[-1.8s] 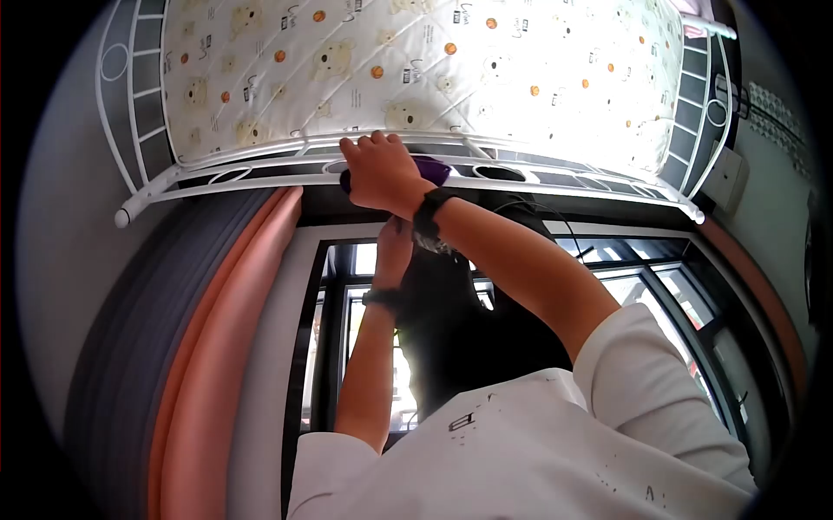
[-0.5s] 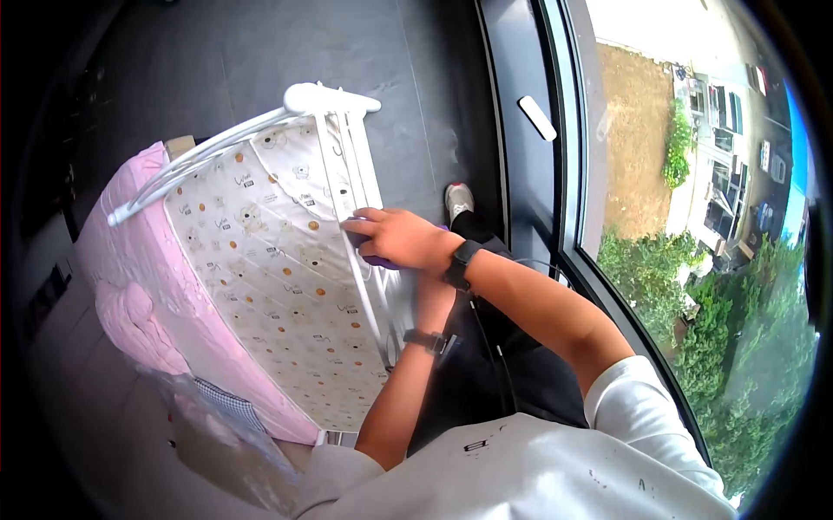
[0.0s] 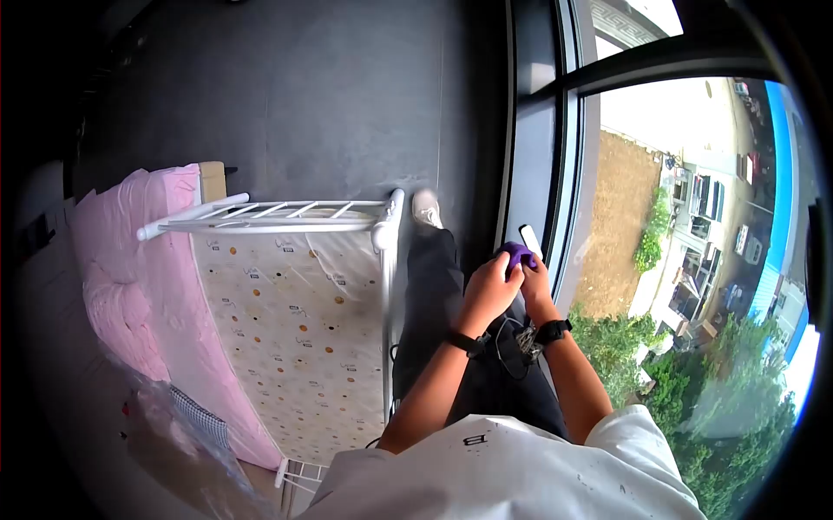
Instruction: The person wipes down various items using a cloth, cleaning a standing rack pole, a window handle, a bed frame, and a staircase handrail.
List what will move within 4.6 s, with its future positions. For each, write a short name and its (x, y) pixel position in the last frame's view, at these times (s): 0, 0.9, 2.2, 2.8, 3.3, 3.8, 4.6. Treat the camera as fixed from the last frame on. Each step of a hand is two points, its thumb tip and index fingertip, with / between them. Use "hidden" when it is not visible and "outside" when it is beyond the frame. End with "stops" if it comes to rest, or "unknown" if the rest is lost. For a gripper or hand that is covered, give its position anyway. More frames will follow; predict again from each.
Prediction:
purple cloth: (517, 255) outside hidden hidden hidden hidden hidden
left hand: (520, 263)/(508, 263) outside unknown
right hand: (515, 255)/(514, 247) outside unknown

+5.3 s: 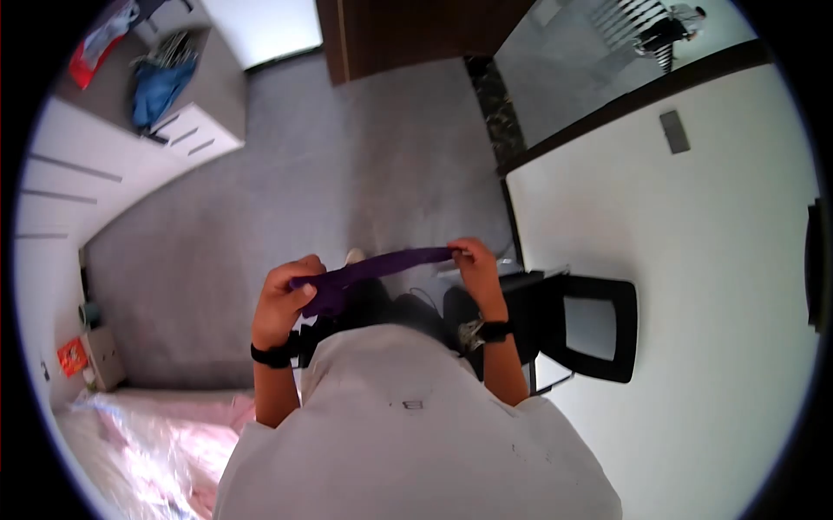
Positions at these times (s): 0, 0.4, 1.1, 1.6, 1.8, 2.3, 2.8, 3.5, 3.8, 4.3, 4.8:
purple cloth: (371, 269) (559, 123) (684, 67) (664, 53) (655, 56) (659, 73) (676, 77) (667, 34) (674, 33) (680, 30) (676, 22)
left hand: (312, 288)/(322, 279) (536, 75)/(542, 84) (661, 47)/(662, 53) (643, 26)/(645, 36) (638, 37)/(637, 46) (652, 70)/(648, 76) (664, 67)/(662, 71) (663, 26)/(662, 28) (668, 18)/(668, 20) (673, 17)/(672, 19) (679, 22)/(677, 23)
right hand: (455, 251)/(450, 242) (613, 185)/(613, 180) (699, 80)/(707, 82) (679, 81)/(685, 78) (672, 75)/(678, 70) (666, 76)/(673, 75) (686, 85)/(692, 88) (675, 49)/(676, 48) (687, 58)/(687, 59) (689, 43)/(687, 44) (679, 25)/(677, 25)

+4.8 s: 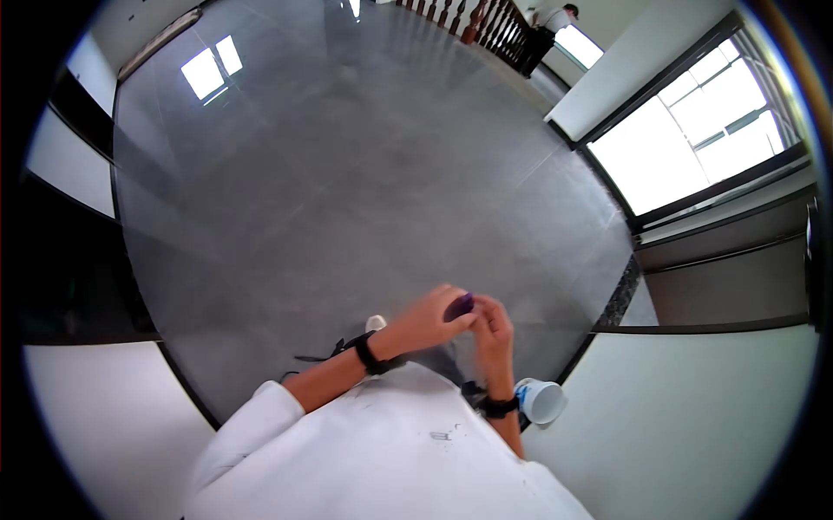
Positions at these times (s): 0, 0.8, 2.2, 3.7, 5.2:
purple cloth: (459, 307) (411, 59) outside outside outside
left hand: (469, 318)/(466, 299) (406, 62)/(413, 61) outside outside outside
right hand: (475, 313)/(472, 304) (433, 86)/(429, 73) outside outside outside

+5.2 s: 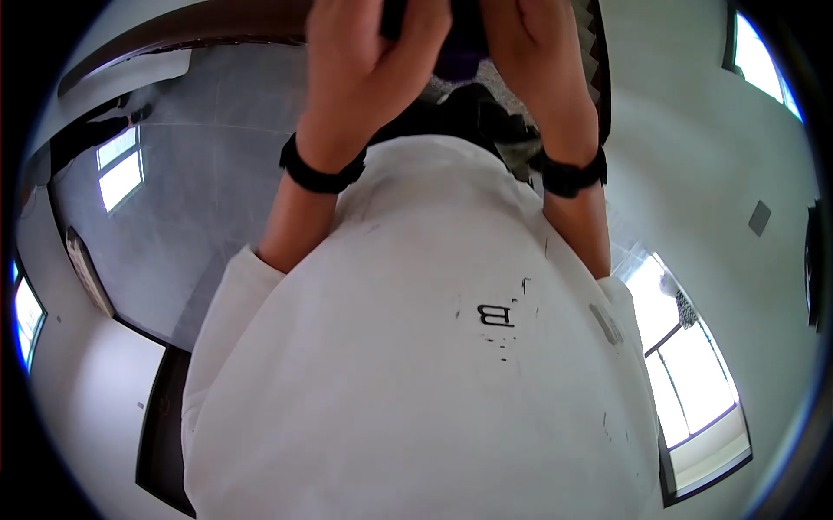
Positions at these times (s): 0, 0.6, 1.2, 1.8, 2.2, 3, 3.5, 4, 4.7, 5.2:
purple cloth: (456, 32) outside (450, 1) outside outside outside outside (432, 3) outside (476, 25)
left hand: outside outside outside outside outside (419, 38)/outside (463, 13)/outside outside outside outside
right hand: outside outside outside outside outside (478, 15)/outside outside outside outside outside

